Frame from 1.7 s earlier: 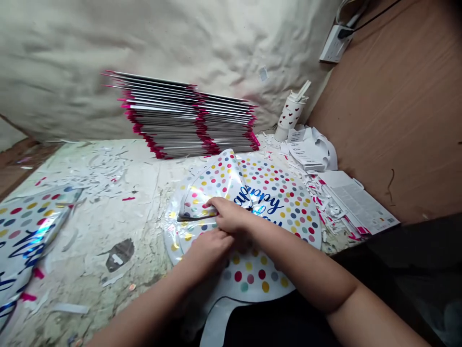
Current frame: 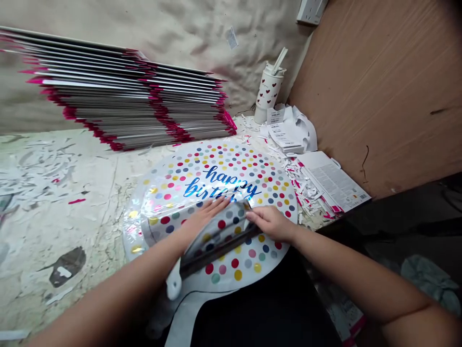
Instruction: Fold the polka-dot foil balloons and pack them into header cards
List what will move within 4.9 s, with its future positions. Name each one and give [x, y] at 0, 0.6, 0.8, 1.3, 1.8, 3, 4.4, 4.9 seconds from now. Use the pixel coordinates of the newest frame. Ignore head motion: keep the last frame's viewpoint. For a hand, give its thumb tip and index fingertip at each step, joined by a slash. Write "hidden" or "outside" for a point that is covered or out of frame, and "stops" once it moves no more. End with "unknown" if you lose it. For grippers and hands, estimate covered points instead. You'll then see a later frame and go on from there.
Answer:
polka-dot happy birthday foil balloon: [211, 227] [200, 226] [197, 226] [197, 229] [196, 229] [245, 237] [212, 211] [186, 212]
pink and white header card: [334, 181] [334, 181] [334, 181] [334, 181] [334, 181] [334, 181] [331, 178] [258, 211]
left hand: [221, 227]/[227, 206] [215, 273]/[218, 242] [208, 272]/[213, 243] [151, 226]/[157, 220] [156, 233]/[162, 224] [229, 251]/[238, 246] [204, 210]/[202, 202] [178, 210]/[178, 196]
right hand: [247, 216]/[255, 228] [242, 200]/[244, 204] [222, 229]/[218, 207] unknown

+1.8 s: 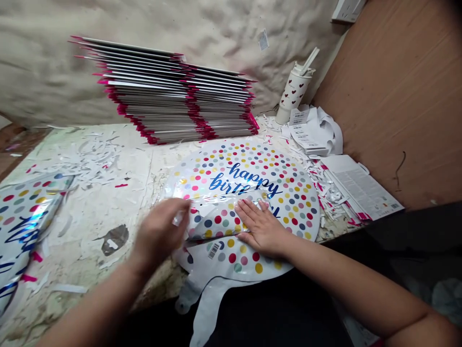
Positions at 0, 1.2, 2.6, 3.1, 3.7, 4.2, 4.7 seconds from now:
polka-dot happy birthday foil balloon: [222, 219] [268, 232] [239, 203] [218, 201] [289, 168] [287, 196] [292, 212]
pink and white header card: [362, 187] [362, 187] [358, 182] [284, 207] [281, 211] [252, 259] [252, 262]
left hand: [190, 218]/[194, 211] [253, 243]/[261, 239] [231, 202]/[229, 194] [213, 198]/[211, 186] [277, 269]/[284, 242] [268, 230]/[269, 229] [269, 227]/[273, 230]
right hand: [238, 237]/[235, 208] [288, 242]/[277, 237] [377, 220]/[371, 196] [268, 251]/[260, 229] [298, 176]/[299, 175] [294, 203]/[295, 202] [302, 219]/[301, 216]

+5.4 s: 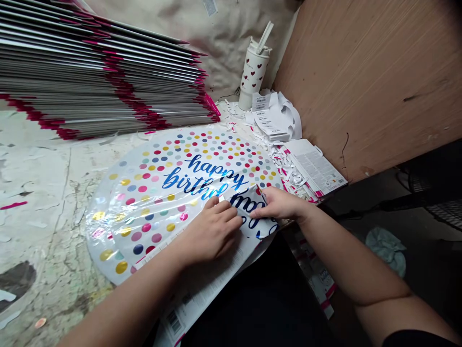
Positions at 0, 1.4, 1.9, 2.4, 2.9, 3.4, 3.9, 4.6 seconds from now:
pink and white header card: [208, 275] [193, 180] [219, 232] [219, 236] [197, 217] [200, 227] [204, 207] [199, 204]
left hand: [235, 234]/[234, 234] [190, 215]/[168, 177] [201, 232]/[199, 255] [203, 237]/[202, 265] [186, 233]/[189, 248] [173, 259]/[184, 244] [206, 246]/[205, 244] [183, 261]/[193, 259]
right hand: [253, 219]/[249, 210] [224, 208]/[218, 174] [213, 197]/[210, 203] [205, 220]/[202, 224] [266, 237]/[270, 234] [227, 237]/[204, 235] [225, 237]/[231, 239] [207, 247]/[200, 234]

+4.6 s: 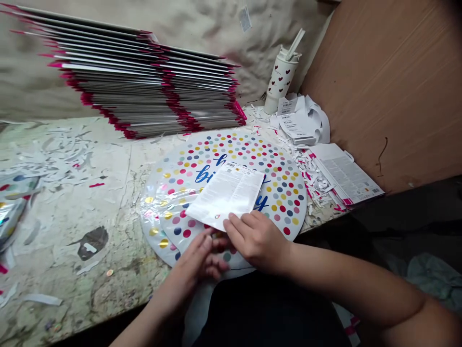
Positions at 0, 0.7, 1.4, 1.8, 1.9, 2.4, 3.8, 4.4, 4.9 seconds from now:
pink and white header card: [227, 196] [237, 198] [258, 201] [265, 208] [259, 207] [254, 202] hidden [106, 165] [106, 165]
white adhesive backing strip: hidden hidden [146, 215] outside outside hidden hidden hidden hidden
left hand: [213, 242]/[220, 243] [220, 228]/[219, 240] [154, 222]/[172, 201] [83, 175]/[81, 163] [105, 162]/[111, 152] [142, 155]/[142, 147] unknown
right hand: [233, 234]/[226, 222] [226, 232]/[218, 227] [276, 185]/[269, 174] [270, 182]/[267, 180] [264, 186]/[262, 184] [260, 194]/[259, 190] [260, 243]/[250, 222] [262, 253]/[247, 249] [267, 257]/[252, 253]

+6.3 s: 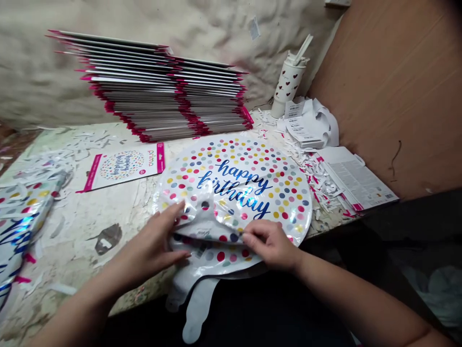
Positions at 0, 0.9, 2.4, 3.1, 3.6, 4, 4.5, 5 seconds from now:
polka-dot happy birthday foil balloon: [232, 198] [230, 175] [215, 176] [216, 172] [228, 217] [225, 219] [224, 206] [227, 205]
left hand: [182, 247]/[181, 209] [183, 179]/[178, 175] [219, 220]/[220, 214] [191, 221]/[189, 207] [143, 177]/[124, 154] [258, 203]/[260, 187] [189, 213]/[192, 188] [236, 242]/[236, 214]
right hand: [246, 245]/[242, 247] [285, 166]/[292, 173] [186, 211]/[166, 197] [197, 178]/[193, 179] [252, 236]/[244, 242] [272, 237]/[259, 235] [259, 187]/[262, 197] [257, 210]/[250, 203]

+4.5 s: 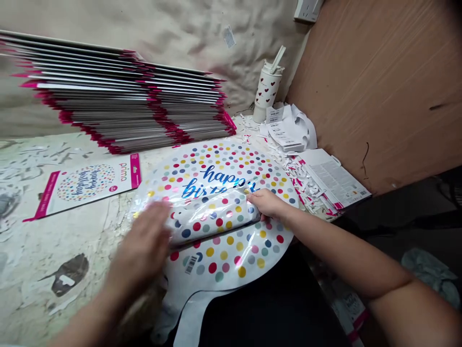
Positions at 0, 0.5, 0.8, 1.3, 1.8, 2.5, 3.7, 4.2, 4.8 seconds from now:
polka-dot happy birthday foil balloon: [211, 216] [213, 216] [234, 229] [257, 254] [240, 215] [237, 210] [256, 192] [253, 186] [252, 194]
pink and white header card: [334, 179] [334, 179] [334, 179] [334, 179] [334, 179] [334, 179] [251, 224] [211, 254] [219, 258]
left hand: [169, 232]/[171, 204] [224, 257]/[222, 227] [218, 245]/[229, 223] [234, 260]/[247, 247] [233, 218]/[228, 227] [236, 209]/[226, 215] [254, 251]/[257, 228] [230, 217]/[229, 220] [234, 220]/[241, 219]
right hand: [245, 195]/[249, 204] [244, 220]/[236, 213] [261, 237]/[267, 209] [274, 254]/[262, 253] [252, 207]/[251, 202] [251, 208]/[250, 183] [257, 191]/[256, 185] [257, 185]/[259, 182] [260, 193]/[258, 186]

